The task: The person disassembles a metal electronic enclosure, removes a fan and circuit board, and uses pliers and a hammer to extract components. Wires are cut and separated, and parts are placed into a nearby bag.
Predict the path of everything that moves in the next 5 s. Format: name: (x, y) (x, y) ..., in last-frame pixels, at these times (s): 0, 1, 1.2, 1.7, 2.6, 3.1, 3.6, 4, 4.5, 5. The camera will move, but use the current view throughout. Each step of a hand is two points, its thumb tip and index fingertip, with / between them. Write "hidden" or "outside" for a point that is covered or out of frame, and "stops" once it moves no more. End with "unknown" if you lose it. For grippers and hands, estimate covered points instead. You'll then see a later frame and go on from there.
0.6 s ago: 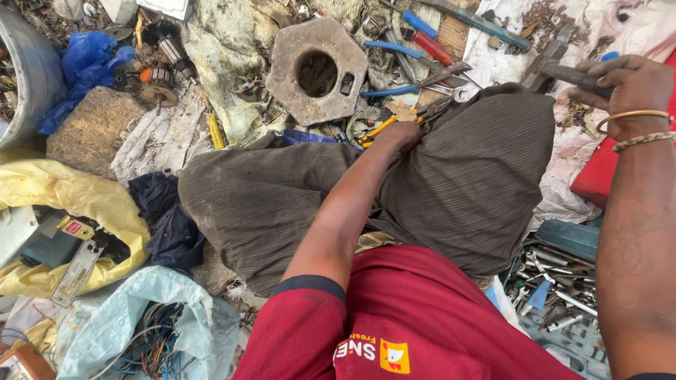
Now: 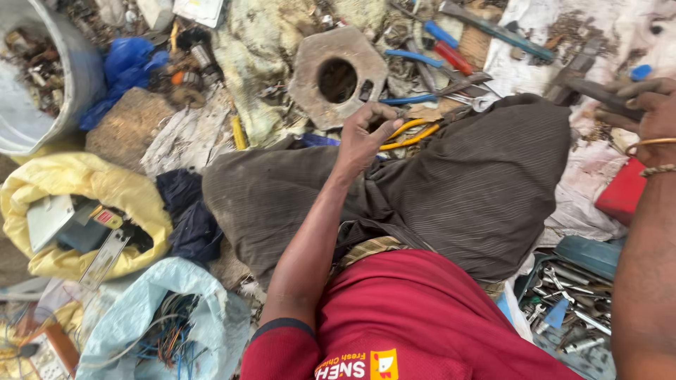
hard disk drive: (199, 9) outside outside (296, 52) (316, 99) (316, 99) (320, 95) (314, 99) stops
metal-handled hammer: (587, 87) (576, 80) (578, 79) (587, 95) (582, 96) (579, 95) (582, 102) (533, 51) stops
dirty pale woven sack: (269, 58) (269, 58) (269, 58) (269, 58) (269, 58) outside (268, 28) stops
left hand: (398, 122)/(394, 117) (229, 6)/outside (224, 7)/outside (279, 69)/(278, 61) (251, 42)/(239, 41) (209, 18)/(221, 27) (332, 116)/(292, 82) (14, 108)/outside (185, 103)/(163, 92) (225, 73)/(211, 65)
right hand: (631, 104)/(627, 99) (637, 120)/(632, 108) (639, 105)/(629, 108) (622, 122)/(615, 105) (615, 129)/(610, 112) (609, 144)/(601, 130) (607, 134)/(605, 116) (587, 134)/(592, 117) (593, 160)/(599, 144) (589, 155)/(599, 142)

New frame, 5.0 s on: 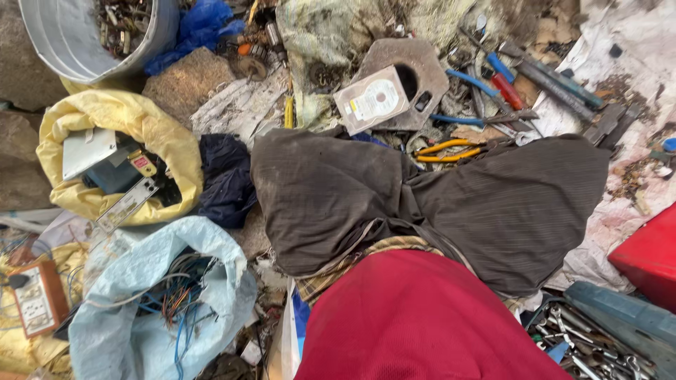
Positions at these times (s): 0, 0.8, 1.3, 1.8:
right hand: (616, 212)/(626, 202) (600, 123)/(648, 98) (429, 116)/(444, 78) (425, 112)/(442, 74)

